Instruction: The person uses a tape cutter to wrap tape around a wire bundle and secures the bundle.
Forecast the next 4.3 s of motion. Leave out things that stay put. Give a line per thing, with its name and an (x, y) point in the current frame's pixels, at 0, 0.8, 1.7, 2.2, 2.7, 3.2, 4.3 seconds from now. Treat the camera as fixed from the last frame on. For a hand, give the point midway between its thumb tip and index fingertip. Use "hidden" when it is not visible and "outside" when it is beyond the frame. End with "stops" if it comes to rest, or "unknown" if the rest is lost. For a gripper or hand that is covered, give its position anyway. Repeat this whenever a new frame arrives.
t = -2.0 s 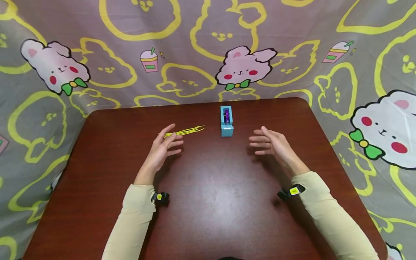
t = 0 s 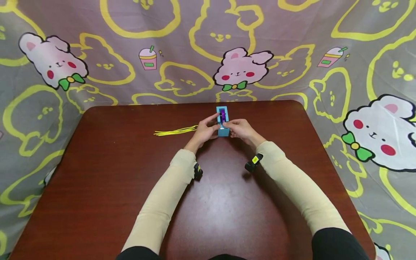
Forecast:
right hand: (223, 125) (223, 124) (223, 122) (223, 124) (223, 126) (225, 129) (225, 135)

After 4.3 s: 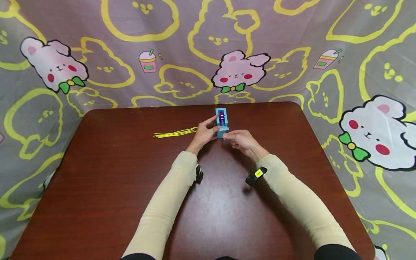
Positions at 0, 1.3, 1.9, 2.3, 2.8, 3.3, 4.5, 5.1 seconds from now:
clear tape strip: (224, 132) (224, 136) (224, 137) (225, 139) (224, 139) (224, 141) (226, 143) (226, 144)
right hand: (224, 136) (223, 142) (224, 146) (224, 148) (224, 150) (224, 152) (228, 158) (229, 160)

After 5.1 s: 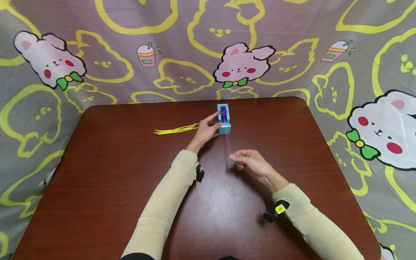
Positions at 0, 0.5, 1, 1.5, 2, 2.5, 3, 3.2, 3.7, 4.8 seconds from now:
left hand: (221, 116) (221, 116) (221, 117) (221, 117) (220, 117) (212, 123) (176, 127) (172, 128) (172, 131) (171, 135)
right hand: (230, 159) (231, 163) (232, 166) (231, 169) (231, 171) (230, 171) stops

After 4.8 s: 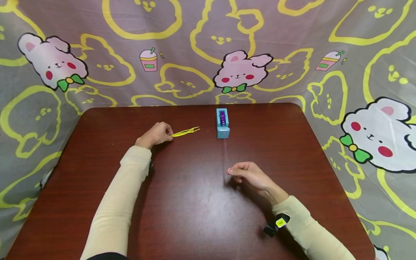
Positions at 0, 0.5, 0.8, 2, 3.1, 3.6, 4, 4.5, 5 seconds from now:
yellow wire bundle: (177, 134) (176, 134) (176, 134) (176, 133) (178, 139) (189, 148) (208, 153) (224, 158) (232, 162)
left hand: (171, 137) (171, 139) (170, 141) (170, 137) (174, 142) (184, 153) (201, 158) (218, 162) (226, 166)

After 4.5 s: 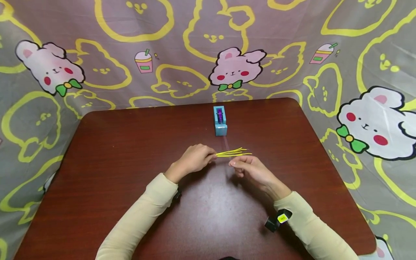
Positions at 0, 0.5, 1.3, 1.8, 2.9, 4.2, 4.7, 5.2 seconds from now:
yellow wire bundle: (222, 155) (229, 159) (229, 161) stops
left hand: (216, 159) (224, 163) stops

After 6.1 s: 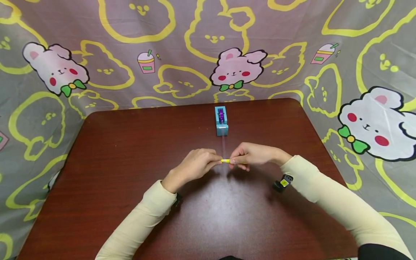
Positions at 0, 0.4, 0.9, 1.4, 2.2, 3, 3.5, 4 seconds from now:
right hand: (232, 167) (232, 166) (233, 160) (233, 160) (232, 162) (234, 161) stops

